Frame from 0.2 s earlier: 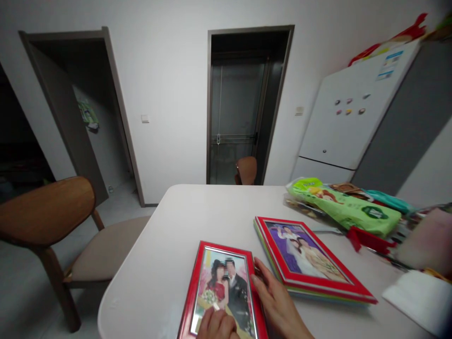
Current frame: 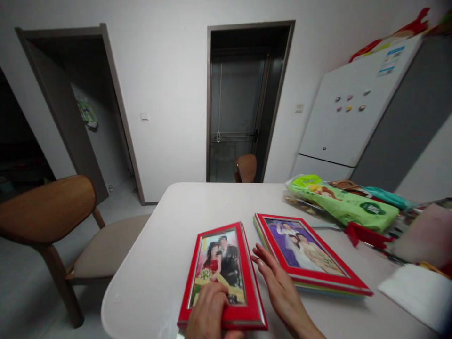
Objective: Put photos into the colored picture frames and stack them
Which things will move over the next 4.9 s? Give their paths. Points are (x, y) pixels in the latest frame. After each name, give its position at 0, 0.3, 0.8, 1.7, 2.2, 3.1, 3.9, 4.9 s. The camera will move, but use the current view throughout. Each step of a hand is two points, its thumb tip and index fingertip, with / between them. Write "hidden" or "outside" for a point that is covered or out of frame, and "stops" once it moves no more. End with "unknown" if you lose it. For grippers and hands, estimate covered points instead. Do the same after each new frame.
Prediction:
red picture frame for red-dress couple photo: (220, 275) (203, 260) (217, 273) (223, 276) (219, 274) (221, 274) (224, 275) (226, 277)
brown frame backing board: hidden (205, 261) (211, 269) (216, 269) (210, 268) (205, 265) (159, 276) (142, 276)
photo of couple with red dress: (220, 269) hidden hidden hidden hidden hidden (221, 269) (187, 268)
left hand: (236, 320)/(234, 305) (198, 282)/(178, 253) (196, 316)/(190, 282) (198, 289)/(201, 267) (195, 287)/(195, 262) (196, 284)/(195, 260) (150, 265)/(152, 268) (169, 280)/(164, 259)
right hand: (257, 259)/(254, 244) (219, 282)/(214, 259) (229, 299)/(221, 281) (237, 263)/(231, 263) (209, 259)/(206, 260) (217, 272)/(217, 256) (246, 266)/(244, 246) (247, 261)/(245, 248)

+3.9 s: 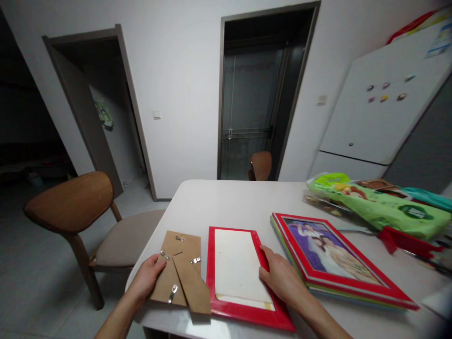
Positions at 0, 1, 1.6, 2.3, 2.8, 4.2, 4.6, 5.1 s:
brown frame backing board: (180, 269) (170, 268) (170, 268) (170, 268) (170, 268) (234, 266) (242, 264) (242, 266)
photo of couple with red dress: (239, 266) (204, 263) (210, 267) (239, 261) (246, 269) (253, 247) hidden hidden
left hand: (169, 258)/(170, 261) (188, 274)/(182, 253) (206, 305)/(208, 269) (218, 271)/(210, 249) (230, 297)/(223, 266) (234, 302)/(232, 276) (239, 306)/(237, 284) (251, 328)/(238, 298)
right hand: (266, 266)/(262, 246) (267, 261)/(263, 247) (226, 258)/(221, 249) (255, 253)/(250, 237) (261, 254)/(251, 240) (262, 292)/(248, 273) (259, 296)/(253, 276) (260, 264)/(256, 264)

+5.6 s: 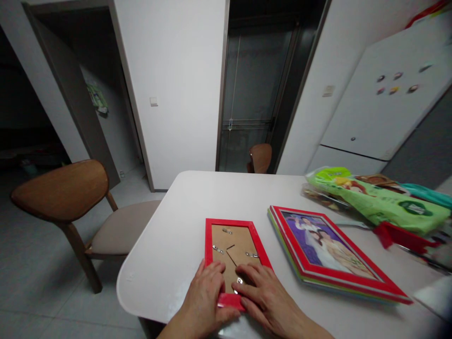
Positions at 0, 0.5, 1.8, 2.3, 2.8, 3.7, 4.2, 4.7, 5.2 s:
red picture frame with purple wedding photo: (328, 248) (328, 248) (328, 248) (328, 248) (328, 248) (235, 218) (235, 201) stops
red picture frame for red-dress couple photo: (237, 263) (234, 263) (233, 264) (277, 232) (346, 241) (235, 197) (244, 191) (244, 191) (236, 199)
green picture frame: (311, 282) (311, 282) (311, 282) (311, 282) (311, 282) (233, 222) stops
photo of couple with red dress: hidden hidden hidden hidden (336, 238) (234, 195) (246, 183) (246, 183) (235, 197)
right hand: (241, 301)/(230, 292) (247, 317)/(231, 292) (234, 219)/(234, 223) (274, 240)/(262, 232) unknown

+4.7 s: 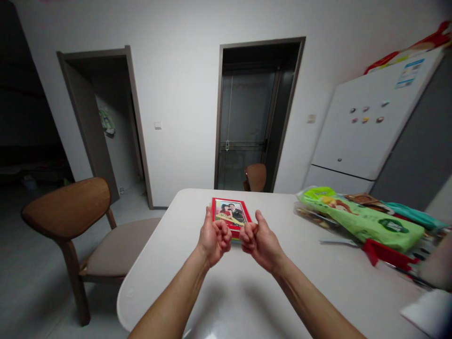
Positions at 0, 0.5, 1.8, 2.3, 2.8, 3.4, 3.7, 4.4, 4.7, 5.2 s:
red picture frame for red-dress couple photo: (230, 214) (231, 216) (253, 290) (249, 293) (243, 285) (243, 288) (244, 287) (241, 286) (250, 287) (264, 282)
brown frame backing board: hidden hidden (255, 286) (248, 289) (242, 281) (240, 285) (243, 283) (242, 272) (199, 277) (186, 274)
photo of couple with red dress: (230, 212) (230, 214) hidden hidden hidden hidden hidden hidden (247, 290) (262, 287)
left hand: (213, 205)/(226, 229) (222, 232)/(228, 240) (261, 336)/(266, 318) (221, 296)/(219, 267) (218, 297)/(217, 269) (219, 296)/(217, 268) (219, 296)/(217, 268) (226, 282)/(222, 268) (187, 265)/(191, 266) (236, 306)/(228, 267)
right hand: (254, 211)/(252, 235) (234, 238)/(230, 228) (284, 299)/(272, 276) (269, 281)/(261, 280) (224, 273)/(222, 279) (241, 273)/(233, 261) (257, 328)/(247, 320) (251, 289)/(242, 273) (263, 276)/(260, 260) (284, 271)/(275, 252)

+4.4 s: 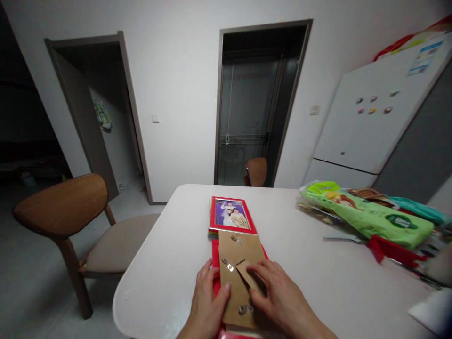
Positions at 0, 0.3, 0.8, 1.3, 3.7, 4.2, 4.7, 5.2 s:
red picture frame for red-dress couple photo: (242, 292) (252, 291) (269, 289) (263, 289) (252, 283) (258, 287) (258, 287) (257, 290)
brown frame backing board: (244, 278) (196, 285) (181, 283) (181, 283) (181, 283) (185, 278) (220, 287) (262, 287)
photo of couple with red dress: hidden (248, 290) (264, 288) (218, 282) (249, 281) (256, 275) (256, 275) hidden
left hand: (225, 283)/(221, 268) (185, 267)/(189, 267) (236, 309)/(228, 267) (204, 292)/(203, 268) unknown
right hand: (252, 290)/(242, 273) (264, 276)/(261, 258) (287, 273)/(277, 251) (284, 274)/(279, 260) (266, 269)/(264, 262) (200, 322)/(199, 286) (250, 334)/(231, 296) (283, 334)/(269, 306)

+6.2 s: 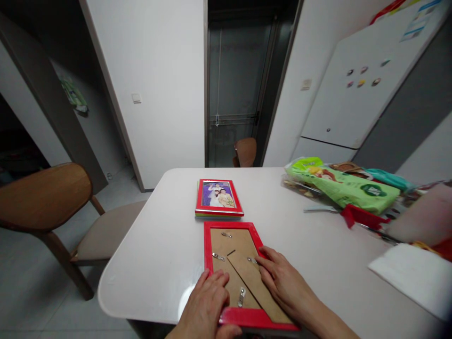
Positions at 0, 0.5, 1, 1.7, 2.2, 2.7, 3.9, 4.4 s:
red picture frame with purple wedding photo: (218, 196) (218, 196) (218, 196) (218, 196) (218, 196) (218, 196) (216, 200) (236, 256)
red picture frame for red-dress couple photo: (240, 272) (233, 268) (231, 271) (231, 269) (236, 267) (288, 246) (301, 243) (301, 243)
left hand: (244, 337)/(231, 307) (239, 338)/(228, 309) (235, 338)/(228, 306) (234, 319)/(226, 303) (221, 292)/(225, 302) (299, 300)/(257, 237) (210, 225)/(210, 227) (245, 294)/(245, 271)
right hand: (262, 268)/(252, 260) (249, 322)/(233, 308) (221, 264)/(215, 259) (225, 231)/(226, 237) (256, 224)/(251, 226) (293, 246)/(284, 234) (220, 223)/(216, 219) (263, 238)/(252, 226)

